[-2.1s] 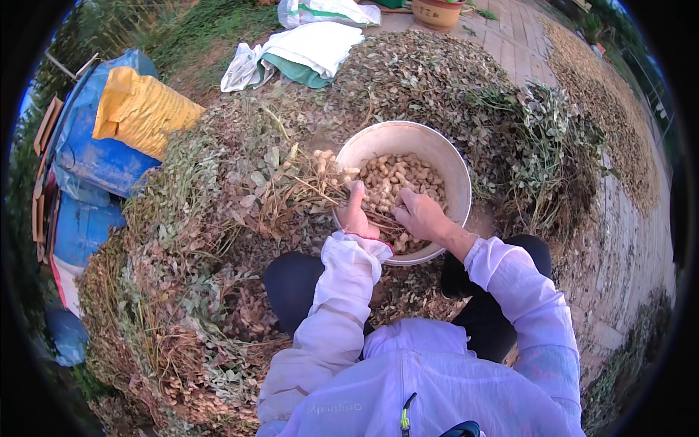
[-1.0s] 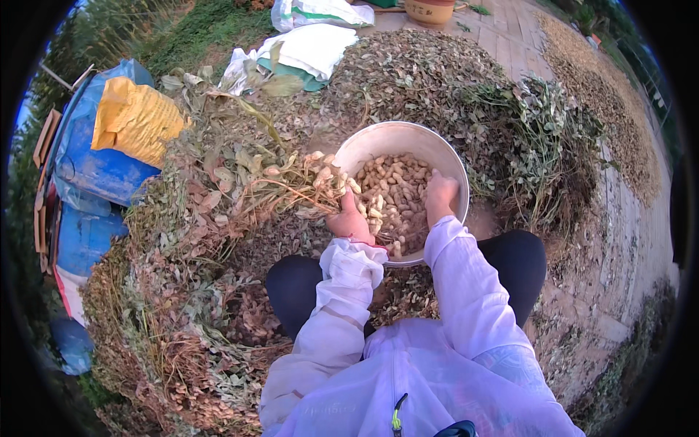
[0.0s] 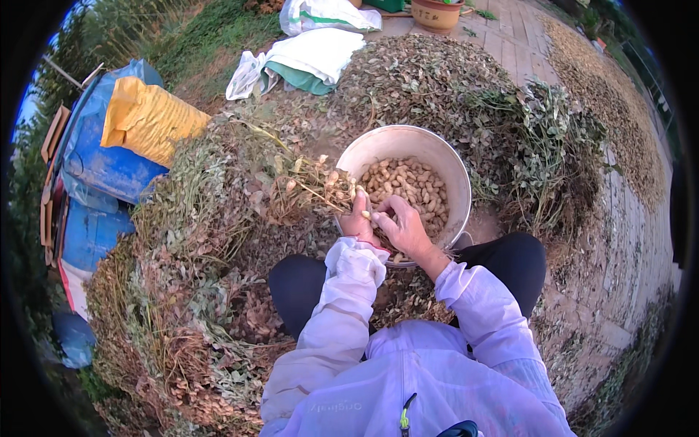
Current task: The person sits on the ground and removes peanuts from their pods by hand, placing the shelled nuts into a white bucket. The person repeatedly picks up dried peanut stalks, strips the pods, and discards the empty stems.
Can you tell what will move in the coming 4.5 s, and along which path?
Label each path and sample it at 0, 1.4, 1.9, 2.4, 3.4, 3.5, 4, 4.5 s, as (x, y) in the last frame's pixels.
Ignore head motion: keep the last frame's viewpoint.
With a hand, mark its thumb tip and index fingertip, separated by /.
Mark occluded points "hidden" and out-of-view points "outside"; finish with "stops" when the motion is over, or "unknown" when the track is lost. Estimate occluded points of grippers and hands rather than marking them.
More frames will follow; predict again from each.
dried peanut plant bunch: (300, 178) (294, 177) (296, 176) (288, 177) (277, 170) (255, 169) (287, 160) (277, 168)
left hand: (359, 192)/(360, 191) (352, 190)/(360, 198) (356, 192)/(362, 199) (348, 192)/(359, 203) (345, 188)/(351, 201) (335, 185)/(342, 200) (348, 178)/(363, 180) (337, 183)/(352, 189)
right hand: (378, 213)/(386, 212) (372, 180)/(375, 189) (398, 169)/(397, 178) (381, 190)/(376, 197) (406, 157)/(403, 172) (417, 152)/(416, 164) (368, 203)/(376, 203) (419, 162)/(425, 163)

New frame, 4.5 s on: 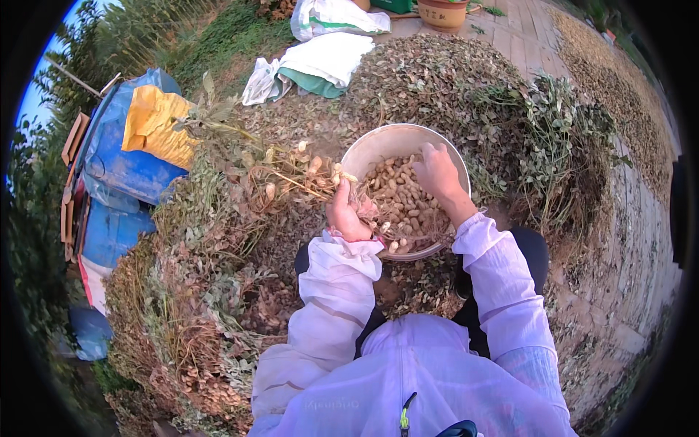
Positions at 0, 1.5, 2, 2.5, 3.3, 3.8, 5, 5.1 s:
dried peanut plant bunch: (282, 167) (274, 181) (279, 175) (295, 164) (246, 151) (273, 162) (295, 175) (292, 177)
left hand: (338, 181)/(353, 186) (316, 170)/(341, 169) (324, 162)/(340, 173) (342, 160)/(359, 165) (294, 138)/(309, 147) (285, 157)/(301, 177) (300, 165)/(320, 187) (304, 167)/(320, 188)
right hand: (418, 159)/(425, 159) (386, 200)/(396, 182) (384, 222)/(385, 222) (394, 229)/(393, 231) (410, 261)/(410, 265) (358, 221)/(356, 190) (363, 215)/(364, 186) (355, 218)/(354, 197)

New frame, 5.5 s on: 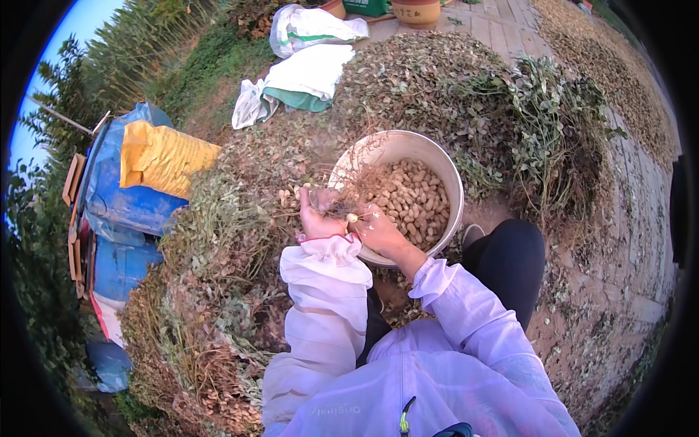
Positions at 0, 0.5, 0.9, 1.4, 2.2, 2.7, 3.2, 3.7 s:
dried peanut plant bunch: (286, 198) (275, 193) (259, 195) (256, 187) (253, 172) (263, 156) (284, 138) (306, 132)
left hand: (300, 185)/(317, 205) (296, 179)/(314, 193) (283, 177)/(306, 188) (291, 175)/(313, 183) (260, 202)/(295, 195) (276, 194)/(327, 206) (346, 165)/(351, 156) (357, 190)/(360, 162)
right hand: (350, 223)/(344, 214) (367, 226)/(368, 224) (402, 232)/(407, 226) (372, 222)/(380, 237) (376, 221)/(376, 220) (350, 189)/(351, 172) (314, 176)/(329, 144) (344, 168)/(341, 147)

